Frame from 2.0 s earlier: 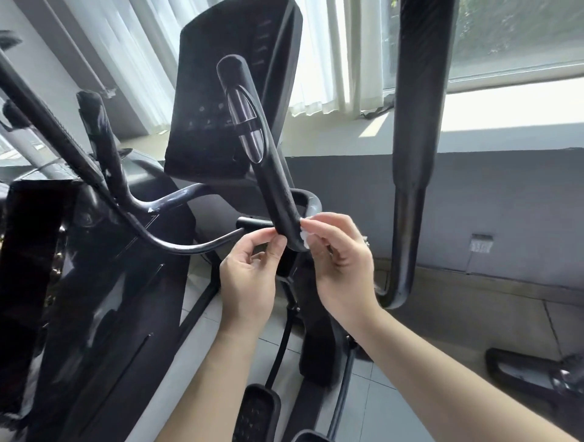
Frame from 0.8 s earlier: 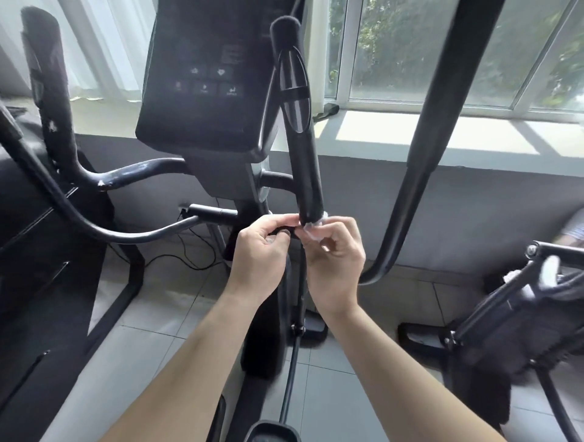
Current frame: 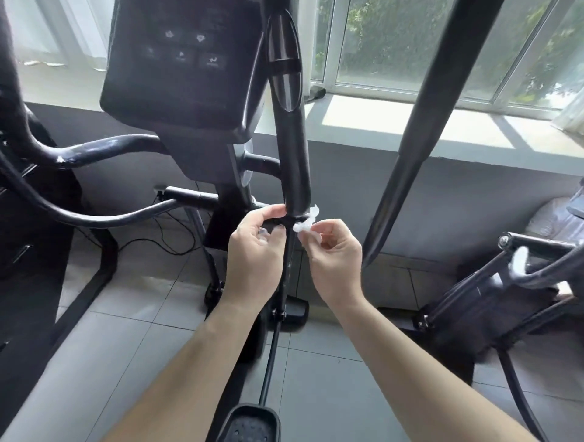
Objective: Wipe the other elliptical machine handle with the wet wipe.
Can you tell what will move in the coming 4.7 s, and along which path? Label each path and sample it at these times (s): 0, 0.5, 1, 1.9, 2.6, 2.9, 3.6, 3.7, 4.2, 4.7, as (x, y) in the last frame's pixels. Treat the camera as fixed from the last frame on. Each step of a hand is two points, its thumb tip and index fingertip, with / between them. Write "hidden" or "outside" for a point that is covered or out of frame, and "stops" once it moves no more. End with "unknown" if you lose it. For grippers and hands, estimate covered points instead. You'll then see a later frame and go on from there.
white wet wipe: (307, 221) (419, 239) (421, 173) (315, 123) (298, 123) (323, 118) (313, 6) outside outside (292, 11)
small crumpled white wad: (263, 235) (344, 220) (402, 209) (324, 138) (316, 139) hidden hidden hidden hidden hidden
left hand: (278, 228)/(288, 209) (419, 255)/(429, 244) (412, 201)/(402, 182) (319, 123)/(307, 121) (302, 122)/(298, 122) (326, 119)/(324, 118) (329, 115)/(318, 108) (317, 118)/(298, 110) (312, 131)/(293, 114) (313, 116)/(289, 116)
right hand: (303, 234)/(310, 236) (415, 247)/(419, 247) (424, 172)/(427, 175) (316, 119)/(318, 122) (296, 121)/(301, 123) (317, 117)/(319, 117) (304, 23)/(315, 14) (296, 18)/(300, 18) (291, 6)/(289, 4) (287, 19)/(293, 22)

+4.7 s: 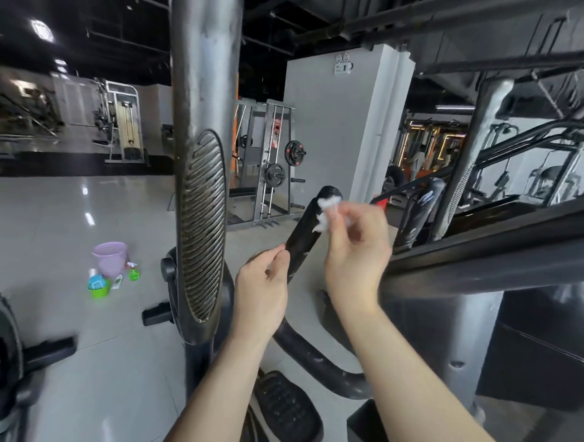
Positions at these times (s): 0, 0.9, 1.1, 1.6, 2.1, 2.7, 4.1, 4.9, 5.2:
white wet wipe: (327, 209) (325, 230) (328, 197) (335, 194) (325, 221) (328, 217) (322, 240) (295, 275) (300, 266)
left hand: (280, 252)/(288, 244) (297, 239)/(300, 226) (296, 239)/(296, 226) (296, 238)/(297, 227) (288, 242)/(300, 227) (277, 264)/(288, 244) (264, 301)/(268, 276) (261, 310)/(267, 282) (260, 309)/(264, 283)
right hand: (333, 215)/(330, 217) (328, 243)/(325, 245) (338, 196)/(336, 193) (347, 188)/(346, 187) (336, 219)/(341, 216) (327, 223)/(334, 222) (314, 234)/(316, 242) (291, 285)/(294, 289) (301, 261)/(307, 263)

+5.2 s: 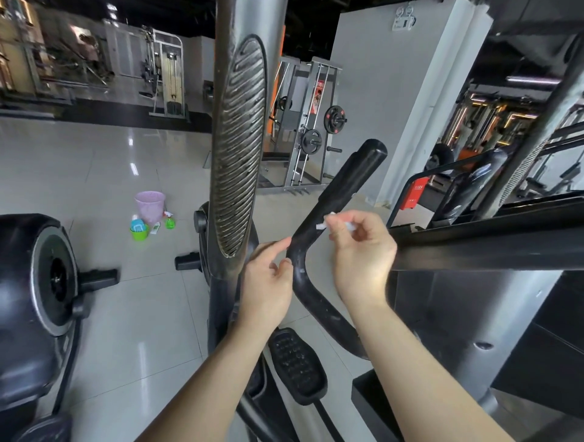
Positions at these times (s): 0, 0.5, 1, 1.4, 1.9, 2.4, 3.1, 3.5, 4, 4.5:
white wet wipe: (330, 223) (336, 214) (332, 228) (317, 236) (309, 239) (337, 210) (309, 273) (293, 280) stops
left hand: (284, 261)/(291, 237) (284, 259)/(292, 237) (281, 261)/(289, 238) (284, 262)/(288, 237) (284, 262)/(288, 239) (285, 262)/(292, 240) (280, 283)/(287, 257) (277, 283)/(287, 258) (275, 282)/(282, 256) (276, 290)/(285, 269)
right hand: (332, 218)/(337, 220) (334, 208)/(339, 213) (333, 239)/(339, 245) (318, 246)/(316, 245) (306, 247)/(308, 250) (344, 210)/(346, 212) (319, 269)/(310, 275) (308, 278)/(299, 284) (310, 277)/(299, 279) (309, 295)/(300, 298)

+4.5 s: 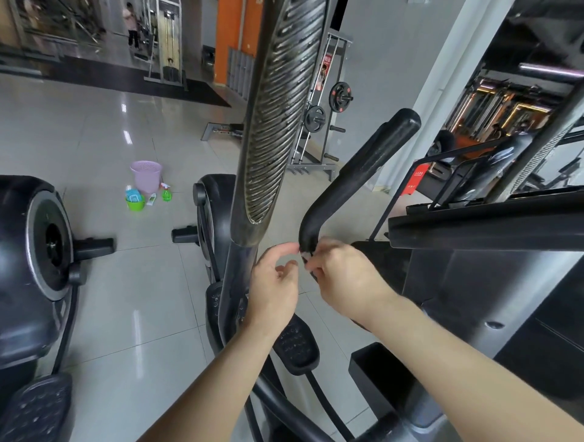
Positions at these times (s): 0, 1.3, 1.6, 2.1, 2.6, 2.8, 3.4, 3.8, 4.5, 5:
white wet wipe: (306, 258) (299, 238) (303, 256) (303, 254) (327, 258) (333, 244) (313, 240) (324, 241) (310, 250) (345, 291)
left hand: (288, 263)/(299, 243) (297, 243)/(305, 257) (299, 266)/(305, 286) (301, 257)/(307, 268) (320, 263)/(327, 251) (309, 250)/(313, 233) (302, 248)/(297, 237) (304, 253)/(299, 240) (301, 263)/(305, 246) (311, 266)/(309, 247)
right hand: (321, 270)/(311, 272) (358, 257)/(343, 256) (354, 260)/(342, 265) (354, 259)/(342, 266) (336, 263)/(329, 258) (347, 246)/(341, 243) (328, 245)/(321, 250) (324, 241)/(333, 249) (316, 251)/(324, 254) (348, 290)/(354, 297)

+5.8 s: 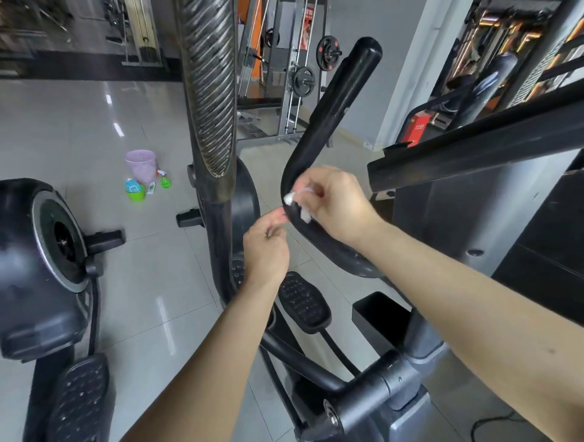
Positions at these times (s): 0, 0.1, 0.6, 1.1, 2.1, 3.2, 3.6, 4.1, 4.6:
white wet wipe: (297, 204) (282, 208) (350, 267) (306, 223) (349, 251) (338, 251) (340, 239) (351, 248) (359, 258)
left hand: (277, 233)/(295, 211) (275, 233)/(292, 212) (287, 238)/(286, 211) (292, 238)/(288, 211) (317, 241)/(309, 222) (308, 259)/(320, 229) (308, 258)/(318, 230) (303, 252)/(315, 227) (286, 238)/(293, 209)
right hand: (301, 198)/(300, 202) (294, 205)/(290, 209) (356, 254)/(349, 265) (310, 225)/(309, 225) (357, 249)/(354, 256) (346, 252)/(344, 255) (345, 234)/(342, 236) (358, 262)/(367, 262) (304, 221)/(300, 221)

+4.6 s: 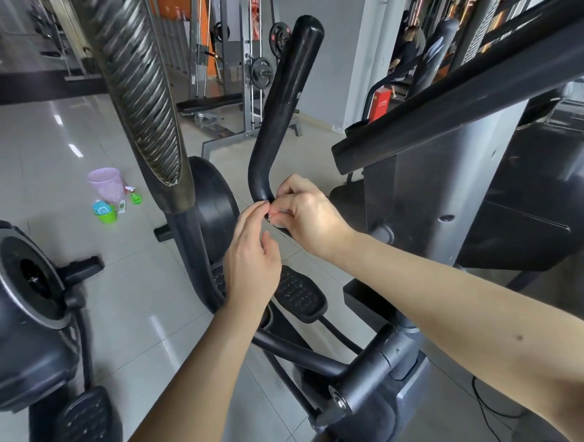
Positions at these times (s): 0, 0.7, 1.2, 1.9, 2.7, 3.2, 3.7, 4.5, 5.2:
white wet wipe: (338, 243) (351, 254) (358, 240) (371, 237) (360, 236) (346, 244) (348, 252) (358, 277) (308, 234)
left hand: (262, 236)/(265, 205) (289, 238)/(296, 221) (320, 243)/(321, 236) (314, 248)/(322, 234) (311, 245)/(320, 227) (305, 241)/(311, 227) (306, 240)/(311, 227) (344, 267)/(347, 271) (298, 245)/(300, 226)
right hand: (278, 216)/(274, 216) (373, 254)/(363, 260) (358, 256)/(350, 252) (389, 251)/(381, 238) (378, 245)/(369, 236) (378, 255)/(352, 239) (373, 253)/(348, 239) (368, 284)/(365, 281) (311, 237)/(307, 232)

